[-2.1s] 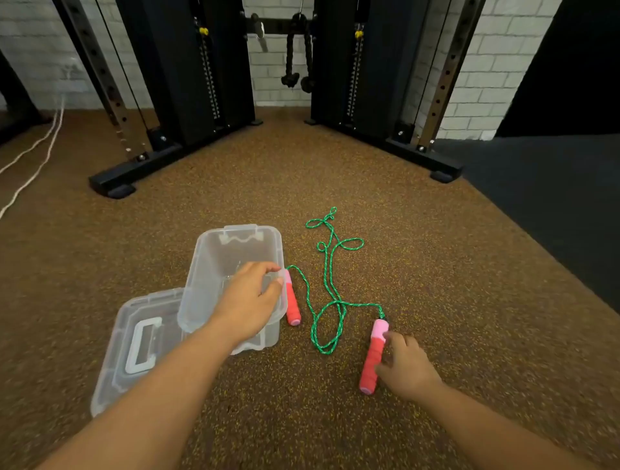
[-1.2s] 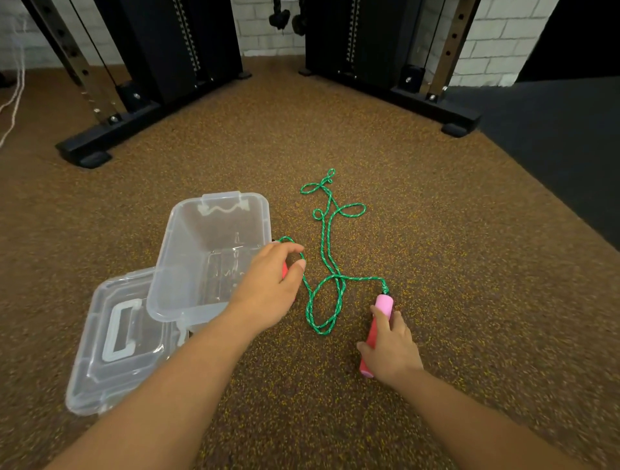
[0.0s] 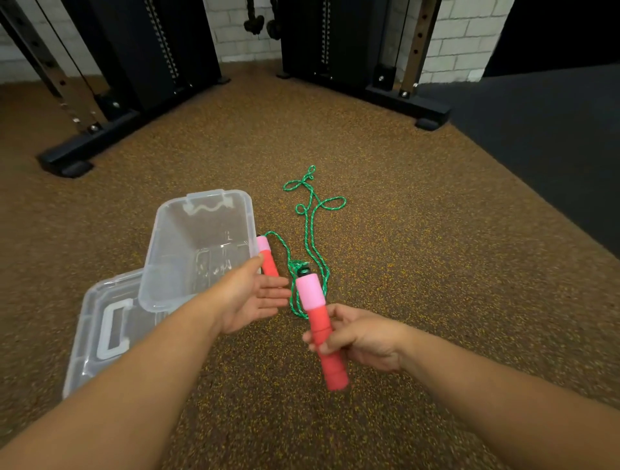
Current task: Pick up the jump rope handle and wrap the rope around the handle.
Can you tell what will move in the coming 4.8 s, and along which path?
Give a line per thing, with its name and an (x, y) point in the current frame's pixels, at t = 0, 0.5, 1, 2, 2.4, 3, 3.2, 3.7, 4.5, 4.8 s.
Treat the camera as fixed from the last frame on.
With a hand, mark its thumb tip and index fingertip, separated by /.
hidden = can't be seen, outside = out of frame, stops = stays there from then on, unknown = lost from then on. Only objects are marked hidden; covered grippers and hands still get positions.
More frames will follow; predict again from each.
green jump rope with red and pink handles: (308, 273) (272, 288) (257, 291) (243, 292) (245, 286) (241, 283) (241, 285) (251, 298) (243, 278) (244, 273)
left hand: (264, 256)/(290, 285) (272, 241)/(316, 274) (281, 246)/(305, 252) (267, 253)/(294, 260) (262, 241)/(289, 248) (255, 230)/(287, 237) (255, 234)/(297, 256) (269, 240)/(314, 303) (251, 228)/(281, 231) (242, 227)/(275, 226)
right hand: (321, 359)/(309, 323) (323, 397)/(300, 363) (315, 398)/(291, 365) (277, 311)/(277, 291) (290, 303)/(290, 312) (262, 336)/(288, 346) (267, 314)/(272, 329) (283, 241)/(287, 248) (300, 274)/(295, 296) (283, 297)/(286, 316)

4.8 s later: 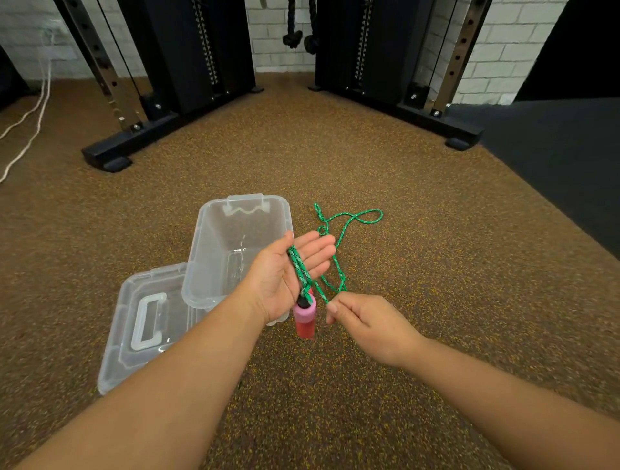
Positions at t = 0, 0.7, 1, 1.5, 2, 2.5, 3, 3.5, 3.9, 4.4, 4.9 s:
green jump rope with red and pink handles: (303, 278) (310, 291) (318, 314) (318, 319) (297, 278) (295, 283) (319, 295) (309, 275) (295, 256) (310, 275) (314, 307)
left hand: (293, 232)/(324, 234) (297, 232)/(352, 288) (313, 249)/(357, 322) (348, 297)/(371, 316) (295, 233)/(322, 234) (302, 236)/(312, 234) (346, 276)/(330, 307) (320, 235)/(344, 232) (288, 212)/(307, 209) (290, 214)/(344, 262) (337, 253)/(356, 276)
right hand: (329, 305)/(329, 324) (334, 268)/(336, 288) (339, 248)/(341, 245) (339, 248)/(335, 255) (322, 325)/(315, 338) (318, 325)/(306, 341) (362, 251)/(359, 277) (351, 277)/(344, 291) (321, 310)/(323, 320) (333, 273)/(328, 283) (345, 255)/(345, 277)

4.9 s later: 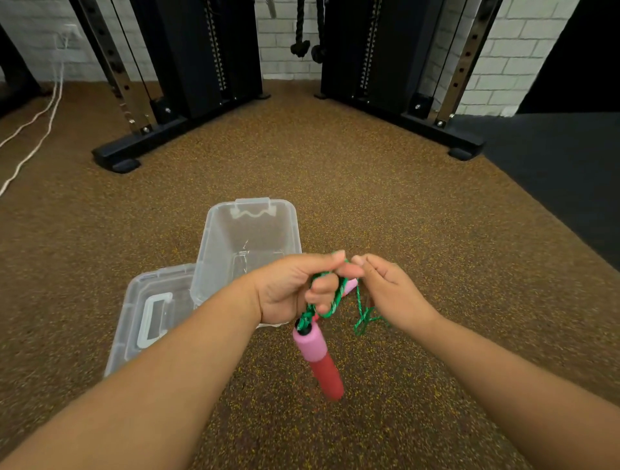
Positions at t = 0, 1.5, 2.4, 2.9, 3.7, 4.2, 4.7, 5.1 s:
green jump rope with red and pink handles: (322, 308) (323, 291) (316, 282) (314, 282) (318, 289) (322, 286) (322, 293) (322, 294)
left hand: (346, 256)/(364, 278) (342, 242)/(325, 275) (311, 214)/(303, 247) (313, 218)/(305, 250) (325, 224)/(317, 253) (327, 222)/(317, 252) (328, 233)/(318, 262) (332, 227)/(323, 255)
right hand: (351, 259)/(351, 280) (353, 256)/(345, 274) (379, 347)/(360, 321) (339, 295)/(325, 293) (335, 319)/(345, 273) (336, 323)/(334, 321) (359, 318)/(368, 299) (331, 291)/(321, 295)

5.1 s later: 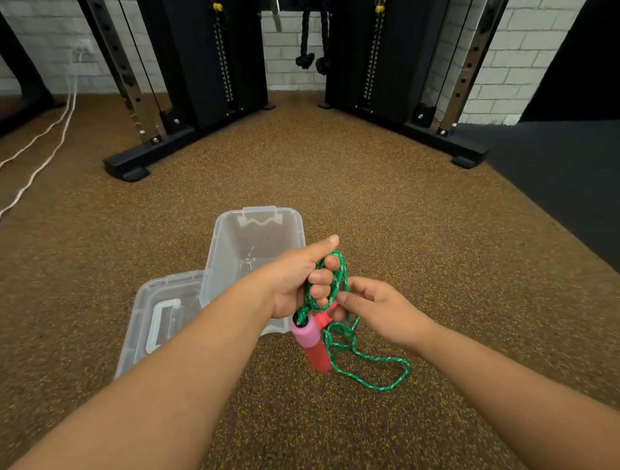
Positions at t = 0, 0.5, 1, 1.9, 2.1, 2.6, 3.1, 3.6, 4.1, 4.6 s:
green jump rope with red and pink handles: (329, 300) (320, 271) (323, 293) (319, 302) (317, 302) (328, 300) (319, 263) (328, 283) (324, 284) (321, 268)
left hand: (339, 235)/(330, 263) (328, 234)/(339, 233) (345, 264)/(353, 299) (346, 289)/(353, 297) (345, 288)/(354, 298) (353, 260)/(364, 274) (311, 218)/(333, 228) (328, 230)/(361, 283) (329, 235)/(327, 259) (317, 207)/(320, 230)
right hand: (337, 298)/(328, 302) (319, 314)/(327, 313) (362, 263)/(357, 260) (358, 288)/(355, 303) (362, 294)/(352, 298) (351, 284)/(348, 301) (332, 315)/(331, 333) (360, 246)/(361, 268) (382, 273)/(353, 283) (384, 347)/(376, 348)

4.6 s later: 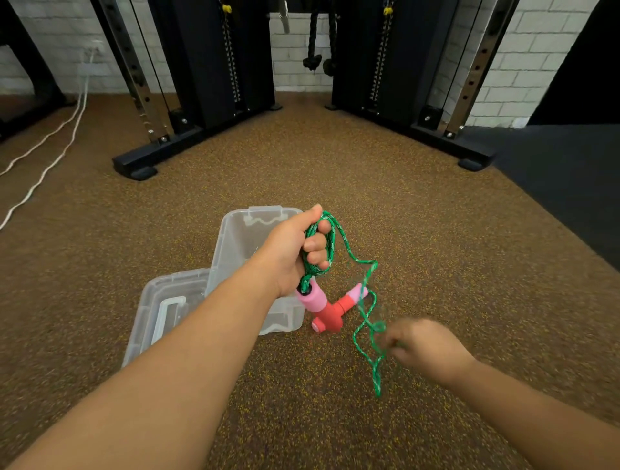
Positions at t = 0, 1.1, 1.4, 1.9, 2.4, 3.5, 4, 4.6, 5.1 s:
green jump rope with red and pink handles: (326, 268) (328, 267) (330, 276) (333, 290) (330, 258) (339, 278) (325, 253) (338, 286) (340, 282)
left hand: (323, 207)/(326, 230) (333, 226)/(346, 243) (336, 230)/(349, 283) (364, 251)/(380, 289) (329, 221)/(353, 226) (346, 217)/(346, 254) (306, 209)/(342, 224) (348, 224)/(369, 294) (351, 222)/(345, 261)
right hand: (387, 349)/(380, 350) (324, 314)/(334, 329) (350, 259)/(348, 277) (365, 251)/(363, 275) (342, 295)/(347, 322) (369, 257)/(363, 281) (337, 300)/(343, 323) (364, 245)/(365, 267) (377, 244)/(375, 270)

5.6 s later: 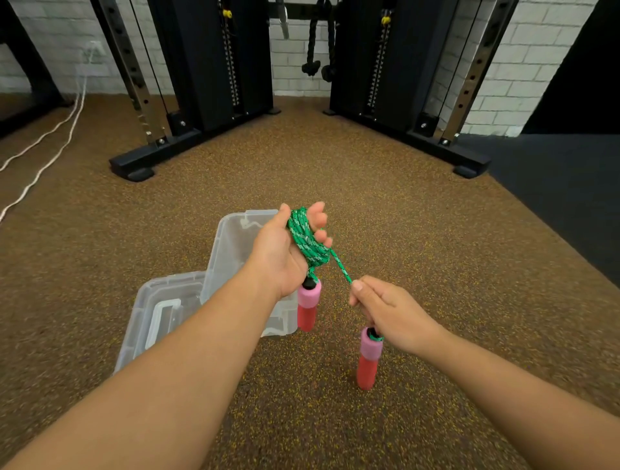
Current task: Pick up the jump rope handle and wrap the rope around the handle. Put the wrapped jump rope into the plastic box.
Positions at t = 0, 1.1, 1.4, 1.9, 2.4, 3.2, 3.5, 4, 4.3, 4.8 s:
green jump rope with red and pink handles: (312, 250) (337, 283) (334, 290) (337, 297) (313, 291) (234, 296) (256, 306) (289, 272) (288, 257) (282, 293)
clear plastic box: (248, 262) (248, 262) (248, 262) (248, 262) (248, 262) (258, 270) (264, 311) (279, 330) stops
left hand: (290, 206)/(328, 208) (347, 229)/(354, 306) (333, 217)/(338, 291) (357, 287)/(347, 284) (313, 266)/(318, 267) (230, 277)/(245, 269) (256, 277)/(269, 275) (284, 244)/(298, 241) (281, 228)/(293, 222) (276, 268)/(282, 268)
right hand: (353, 283)/(350, 307) (359, 277)/(359, 266) (356, 288)/(340, 256) (342, 289)/(328, 273) (323, 275)/(315, 264) (298, 289)/(294, 297) (320, 334)/(311, 335) (320, 278)/(295, 279) (272, 315)/(272, 277) (263, 326)/(263, 319)

